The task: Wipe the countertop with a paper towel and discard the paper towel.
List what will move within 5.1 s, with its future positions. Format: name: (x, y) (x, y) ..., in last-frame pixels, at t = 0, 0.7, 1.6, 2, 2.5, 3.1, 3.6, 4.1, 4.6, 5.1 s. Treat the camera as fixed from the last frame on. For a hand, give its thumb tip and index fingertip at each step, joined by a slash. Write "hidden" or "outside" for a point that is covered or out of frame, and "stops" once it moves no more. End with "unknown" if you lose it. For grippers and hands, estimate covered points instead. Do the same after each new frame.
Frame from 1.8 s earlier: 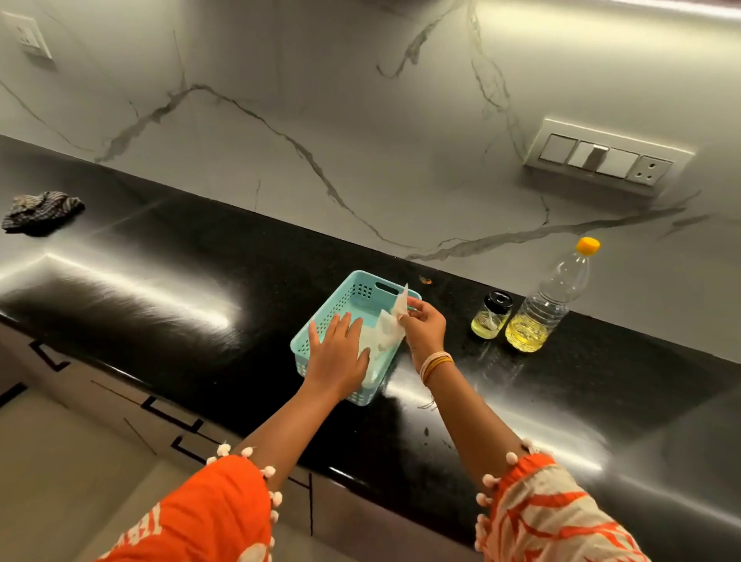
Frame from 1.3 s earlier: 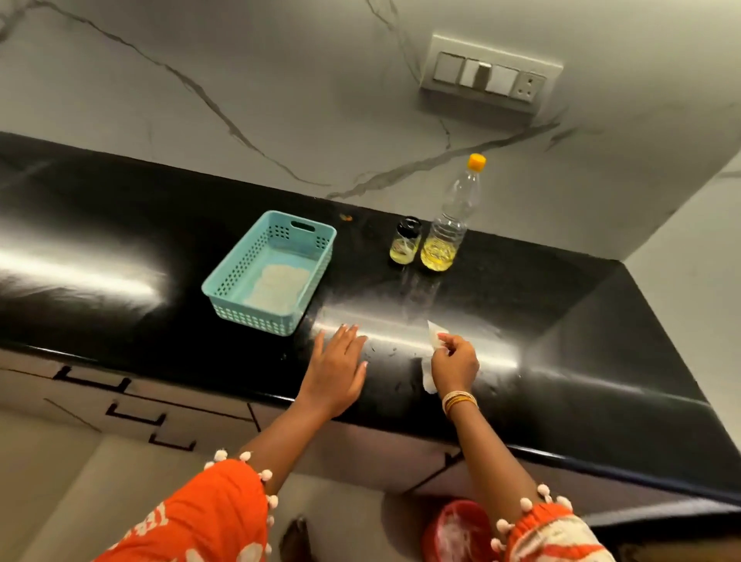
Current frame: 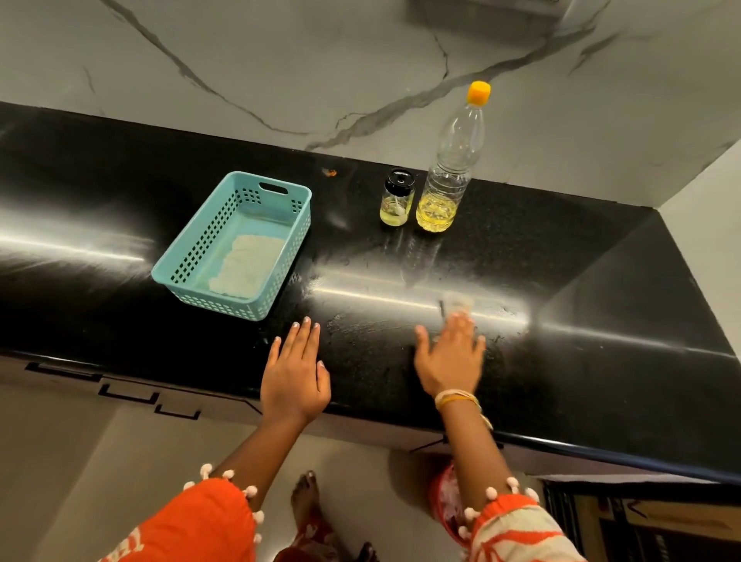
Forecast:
white paper towel: (457, 307) (303, 325) (342, 359) (470, 385) (413, 322) (448, 344) (549, 346) (359, 358) (484, 376) (297, 343)
left hand: (319, 364)/(313, 329) (304, 399)/(282, 360) (314, 421)/(297, 359) (310, 431)/(297, 364) (323, 435)/(308, 368) (358, 467)/(362, 390) (354, 463)/(364, 388) (318, 461)/(334, 397) (286, 462)/(288, 387) (258, 456)/(261, 388)
right hand: (427, 335)/(463, 323) (303, 366)/(314, 331) (336, 408)/(359, 366) (401, 393)/(446, 383) (382, 355)/(416, 329) (406, 375)/(439, 351) (511, 369)/(547, 358) (333, 409)/(352, 369) (420, 381)/(463, 370) (290, 390)/(308, 348)

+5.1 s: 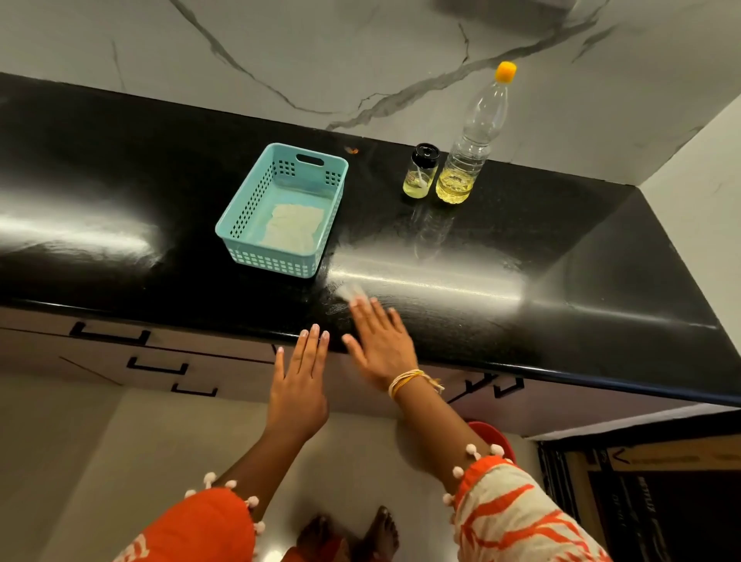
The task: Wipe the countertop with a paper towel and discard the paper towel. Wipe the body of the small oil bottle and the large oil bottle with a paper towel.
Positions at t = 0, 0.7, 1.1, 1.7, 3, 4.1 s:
white paper towel: (350, 293) (415, 350) (483, 427) (531, 470) (526, 469) hidden
left hand: (316, 396)/(318, 335) (397, 393)/(406, 383) (477, 420)/(478, 413) (519, 460)/(522, 449) (533, 453)/(528, 444) (392, 258)/(402, 248)
right hand: (348, 333)/(357, 299) (431, 388)/(418, 366) (496, 432)/(491, 425) (553, 486)/(554, 480) (538, 477)/(537, 474) (434, 278)/(420, 271)

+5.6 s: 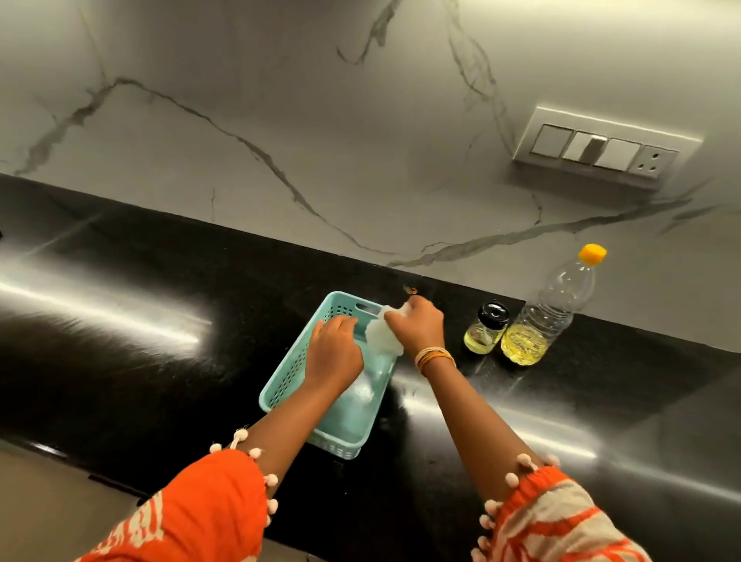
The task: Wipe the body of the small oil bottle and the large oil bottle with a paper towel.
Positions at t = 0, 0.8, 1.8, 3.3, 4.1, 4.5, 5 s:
white paper towel: (384, 331) (544, 343) (524, 324) (528, 411) (552, 410) (544, 413) (586, 406)
small oil bottle with black cap: (486, 328) (488, 326) (485, 324) (490, 374) (509, 385) (512, 377) (521, 395)
left hand: (349, 343)/(354, 317) (505, 343)/(474, 314) (482, 301)/(502, 336) (483, 338)/(519, 376) (523, 360)/(529, 377) (520, 350)/(530, 379) (546, 371)/(550, 392)
right hand: (389, 313)/(401, 318) (558, 353)/(549, 341) (484, 351)/(494, 318) (506, 422)/(502, 396) (545, 412)/(544, 379) (532, 440)/(530, 403) (533, 404)/(530, 382)

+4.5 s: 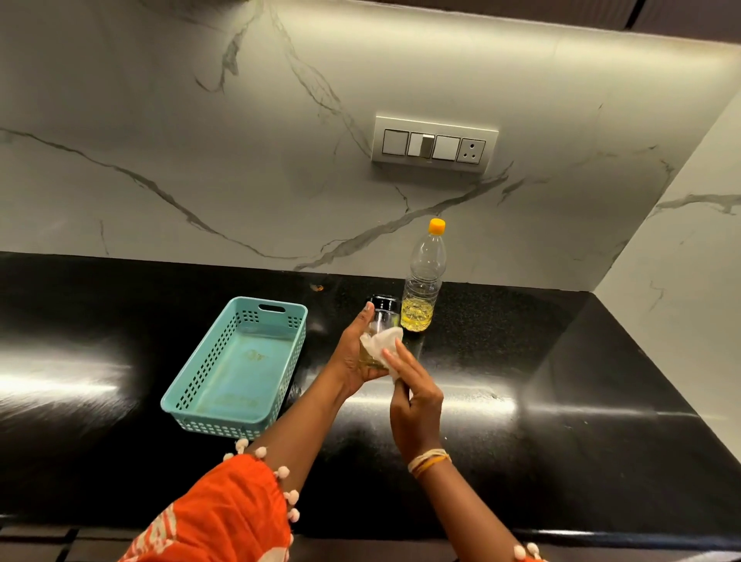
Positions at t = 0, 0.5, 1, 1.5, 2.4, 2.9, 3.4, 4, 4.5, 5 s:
white paper towel: (382, 344) (415, 334) (406, 323) (408, 339) (429, 417) (437, 417) (437, 406) (444, 335) (440, 316) (469, 274)
small oil bottle with black cap: (380, 331) (385, 344) (393, 326) (390, 333) (396, 376) (391, 386) stops
large oil bottle with yellow cap: (424, 277) (424, 277) (424, 277) (424, 277) (424, 277) (424, 277) (424, 277) (424, 277) (423, 276) (443, 276)
left hand: (378, 307)/(397, 331) (397, 319)/(411, 338) (412, 310)/(413, 319) (408, 315)/(416, 327) (417, 375)/(403, 355) (411, 396)/(396, 363) (415, 368)/(397, 340) (419, 306)/(401, 292) (440, 287)/(420, 270) (459, 272)/(452, 270)
right hand: (398, 377)/(389, 347) (399, 350)/(393, 332) (396, 342)/(411, 314) (412, 353)/(413, 332) (432, 406)/(422, 411) (440, 409)/(430, 413) (438, 401)/(433, 402) (449, 337)/(446, 329) (444, 319)/(441, 311) (472, 264)/(472, 261)

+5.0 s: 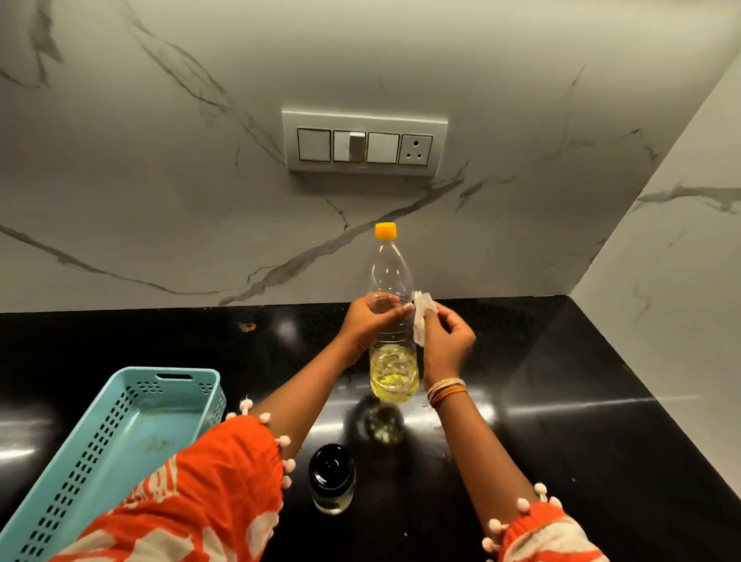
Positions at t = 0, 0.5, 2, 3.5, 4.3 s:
white paper towel: (423, 316) (448, 297) (449, 357) (463, 374) (464, 331)
large oil bottle with yellow cap: (391, 316) (434, 377) (396, 459) (436, 450) (420, 437)
left hand: (411, 312)/(403, 306) (451, 337)/(448, 345) (422, 419)/(406, 378) (466, 463)/(437, 386) (440, 437)/(427, 373)
right hand: (425, 304)/(425, 299) (456, 309)/(446, 291) (458, 371)/(459, 342) (470, 361)/(463, 332) (481, 349)/(471, 338)

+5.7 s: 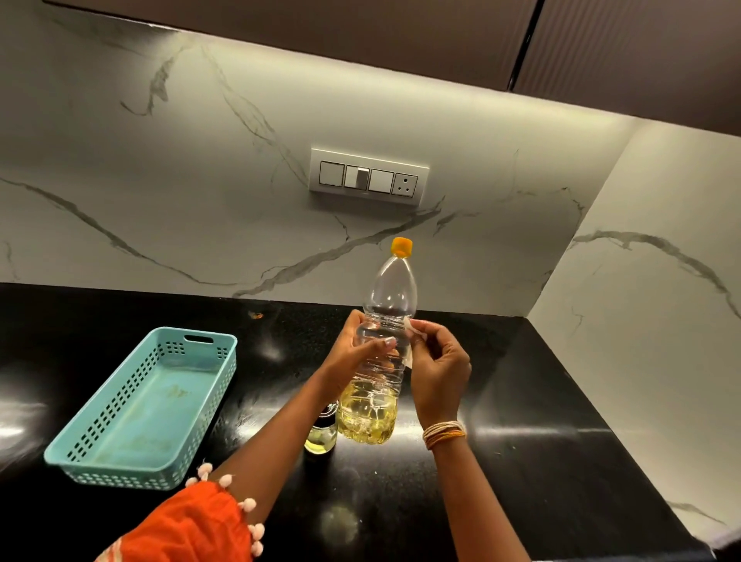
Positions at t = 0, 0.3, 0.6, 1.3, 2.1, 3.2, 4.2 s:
white paper towel: (409, 341) (410, 340) (415, 338) (411, 339) (424, 320) (407, 318) (409, 305)
large oil bottle with yellow cap: (381, 344) (385, 341) (386, 343) (384, 340) (393, 337) (376, 323) (389, 330)
left hand: (396, 345)/(383, 325) (397, 343)/(385, 324) (402, 345)/(387, 327) (393, 343)/(381, 325) (399, 370)/(396, 345) (384, 356)/(375, 318) (397, 352)/(398, 332)
right hand: (413, 332)/(415, 322) (410, 329)/(412, 319) (413, 334)/(411, 321) (417, 326)/(413, 323) (388, 319)/(411, 307) (395, 297)/(394, 300) (402, 307)/(391, 299)

